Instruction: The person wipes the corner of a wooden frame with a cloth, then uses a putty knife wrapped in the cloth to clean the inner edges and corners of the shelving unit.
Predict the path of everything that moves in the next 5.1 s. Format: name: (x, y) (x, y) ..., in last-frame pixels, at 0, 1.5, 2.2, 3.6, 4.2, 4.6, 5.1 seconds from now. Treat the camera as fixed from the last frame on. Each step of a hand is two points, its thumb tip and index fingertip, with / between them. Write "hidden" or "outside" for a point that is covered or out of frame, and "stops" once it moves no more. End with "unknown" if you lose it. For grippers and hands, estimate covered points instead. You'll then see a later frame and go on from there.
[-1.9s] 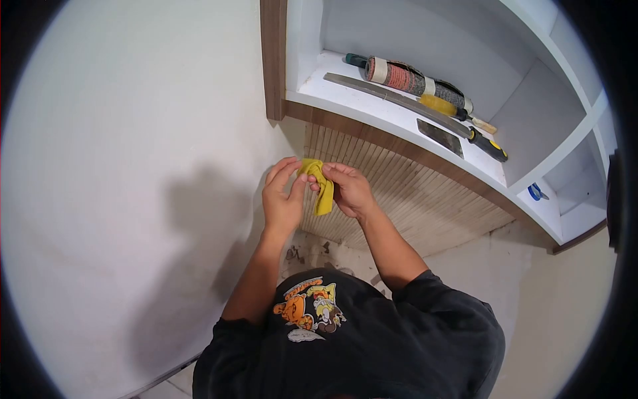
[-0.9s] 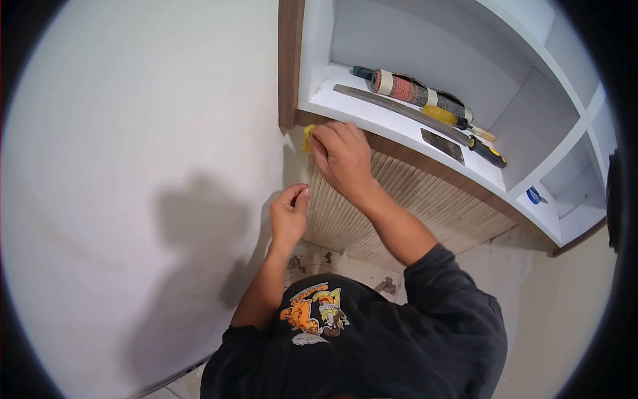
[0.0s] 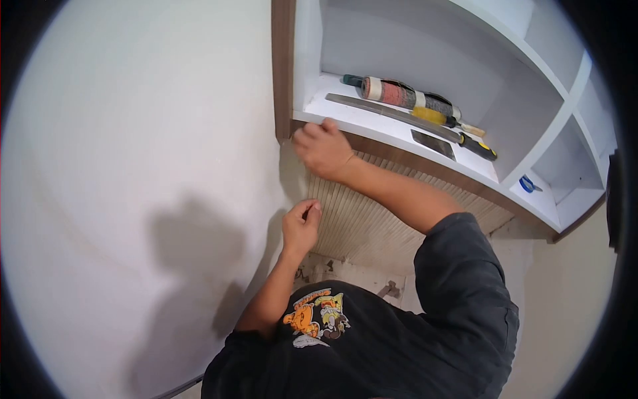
yellow cloth: hidden (294, 140) (301, 166) (355, 213) (321, 218) (328, 220) (342, 208)
flat metal putty knife: (434, 145) (434, 145) (434, 145) (327, 204) (329, 195) (326, 193) (324, 217)
left hand: (315, 207)/(316, 204) (294, 203)/(294, 198) (289, 192)/(286, 186) (320, 200)/(328, 200) (323, 192)/(326, 194) (321, 190)/(321, 193) (319, 210)/(324, 207)
right hand: (307, 156)/(300, 148) (303, 139)/(298, 129) (311, 169)/(306, 164) (348, 194)/(347, 191) (332, 210)/(330, 203) (332, 208)/(327, 206) (341, 188)/(338, 194)

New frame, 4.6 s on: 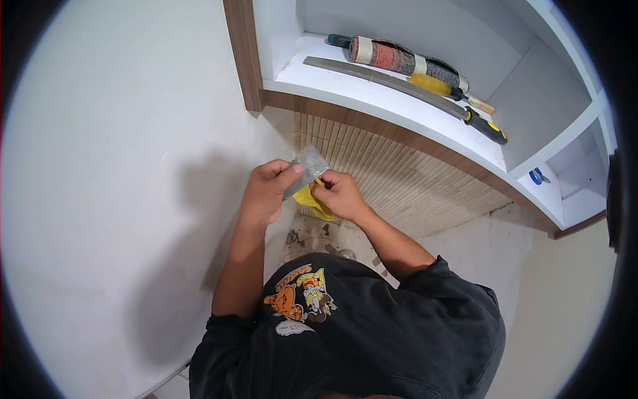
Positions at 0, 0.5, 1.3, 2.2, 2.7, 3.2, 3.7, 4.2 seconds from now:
yellow cloth: (310, 199) (326, 185) (308, 177) (307, 184) (318, 176) (315, 181) (293, 155) (283, 133)
flat metal putty knife: (306, 171) (305, 195) (303, 198) (301, 189) (300, 183) (307, 203) hidden hidden
left hand: (298, 169)/(300, 171) (298, 190)/(305, 186) (294, 189)/(300, 186) (291, 187)/(297, 186) (300, 187)/(300, 188) (298, 180)/(301, 171) (282, 161)/(285, 158) (282, 140)/(283, 136)
right hand: (314, 186)/(309, 184) (325, 163)/(322, 170) (326, 189)/(320, 185) (318, 174)/(313, 163) (328, 159)/(316, 156) (308, 175)/(303, 162) (305, 178)/(295, 147) (300, 152)/(288, 129)

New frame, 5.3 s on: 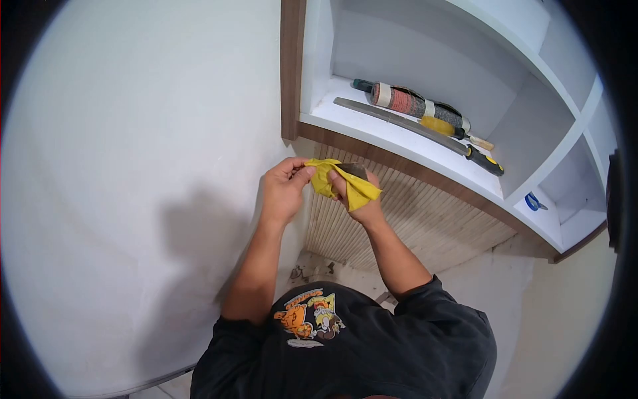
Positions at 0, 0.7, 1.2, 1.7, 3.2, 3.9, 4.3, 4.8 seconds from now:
yellow cloth: (337, 184) (314, 159) (311, 161) (309, 174) (313, 202) (318, 205) (317, 194) (303, 141)
flat metal putty knife: (352, 171) (323, 156) hidden hidden hidden hidden hidden hidden
left hand: (312, 168)/(312, 163) (298, 146)/(304, 143) (301, 167)/(308, 163) (294, 187)/(301, 186) (304, 188)/(307, 183) (313, 187)/(314, 184) (308, 183)/(308, 179) (299, 177)/(300, 172)
right hand: (333, 174)/(333, 174) (307, 153)/(313, 144) (311, 158)/(313, 139) (312, 169)/(311, 154) (330, 217)/(341, 197) (319, 192)/(313, 191) (318, 179)/(315, 180) (311, 146)/(318, 144)

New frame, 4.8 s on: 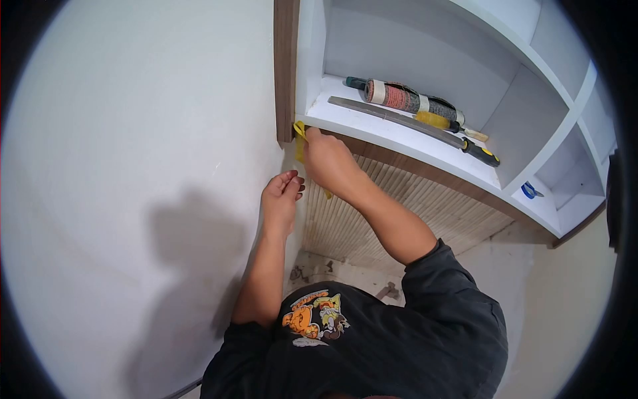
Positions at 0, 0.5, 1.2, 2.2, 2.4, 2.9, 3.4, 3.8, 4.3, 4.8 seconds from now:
yellow cloth: (300, 143) (301, 148) (300, 152) (342, 176) (347, 174) (319, 163) (339, 189) (353, 193) (341, 175) (329, 164)
left hand: (297, 179)/(297, 173) (295, 185)/(294, 180) (293, 177)/(291, 172) (294, 132)/(293, 138) (295, 137)/(292, 140) (296, 164)/(304, 161) (300, 151)/(298, 134) (299, 148)/(298, 139) (294, 139)/(292, 140) (308, 160)/(310, 156)
right hand: (309, 147)/(315, 145) (311, 155)/(315, 146) (311, 168)/(315, 161) (350, 175)/(353, 174) (355, 173)/(360, 170) (326, 157)/(329, 154) (346, 183)/(348, 177) (360, 187)/(360, 183) (350, 174)/(348, 165) (337, 158)/(333, 143)

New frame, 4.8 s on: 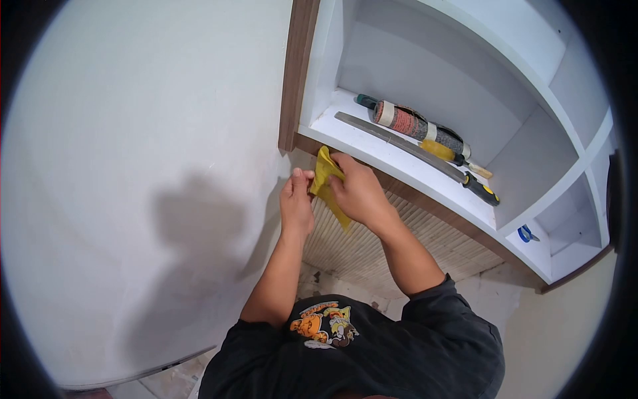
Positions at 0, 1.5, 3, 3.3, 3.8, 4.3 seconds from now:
yellow cloth: (325, 181) (301, 160) (299, 144) (301, 160) (300, 161) (306, 152)
left hand: (306, 172)/(309, 168) (297, 169)/(300, 163) (291, 216)/(294, 207) (289, 217)/(293, 207) (291, 213)/(293, 203) (287, 175)/(288, 165)
right hand: (334, 176)/(332, 159) (310, 172)/(310, 161) (301, 174)/(304, 163) (307, 177)/(310, 166) (310, 170)/(309, 161) (316, 168)/(314, 151)

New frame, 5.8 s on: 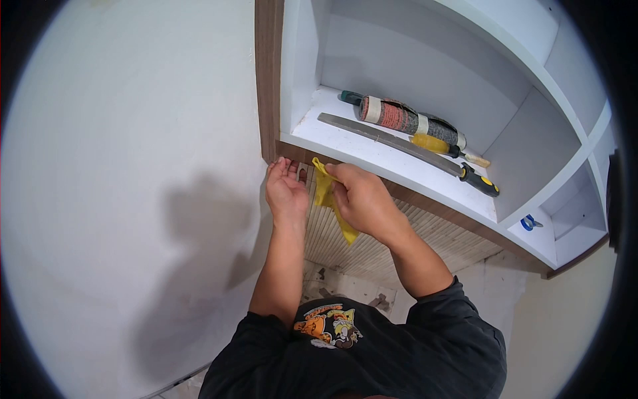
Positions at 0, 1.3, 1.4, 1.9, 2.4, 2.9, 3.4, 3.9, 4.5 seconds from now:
yellow cloth: (325, 192) (320, 188) (322, 188) (318, 208) (302, 205) (305, 220) (281, 187) (286, 180) (292, 193)
flat metal putty knife: hidden hidden hidden hidden hidden hidden (276, 180) (281, 173) (288, 187)
left hand: (280, 159)/(278, 159) (282, 157)/(282, 159) (282, 158)/(282, 159) (278, 175)/(283, 178) (286, 210)/(269, 193) (301, 214)/(299, 199) (288, 182)/(284, 178) (290, 176)/(289, 176) (294, 187)/(295, 187)
right hand: (338, 184)/(330, 167) (330, 183)/(325, 165) (332, 184)/(327, 166) (328, 199)/(321, 183) (309, 203)/(309, 187) (302, 203)/(300, 198) (423, 201)/(435, 177) (413, 189)/(423, 172) (412, 189)/(422, 173)

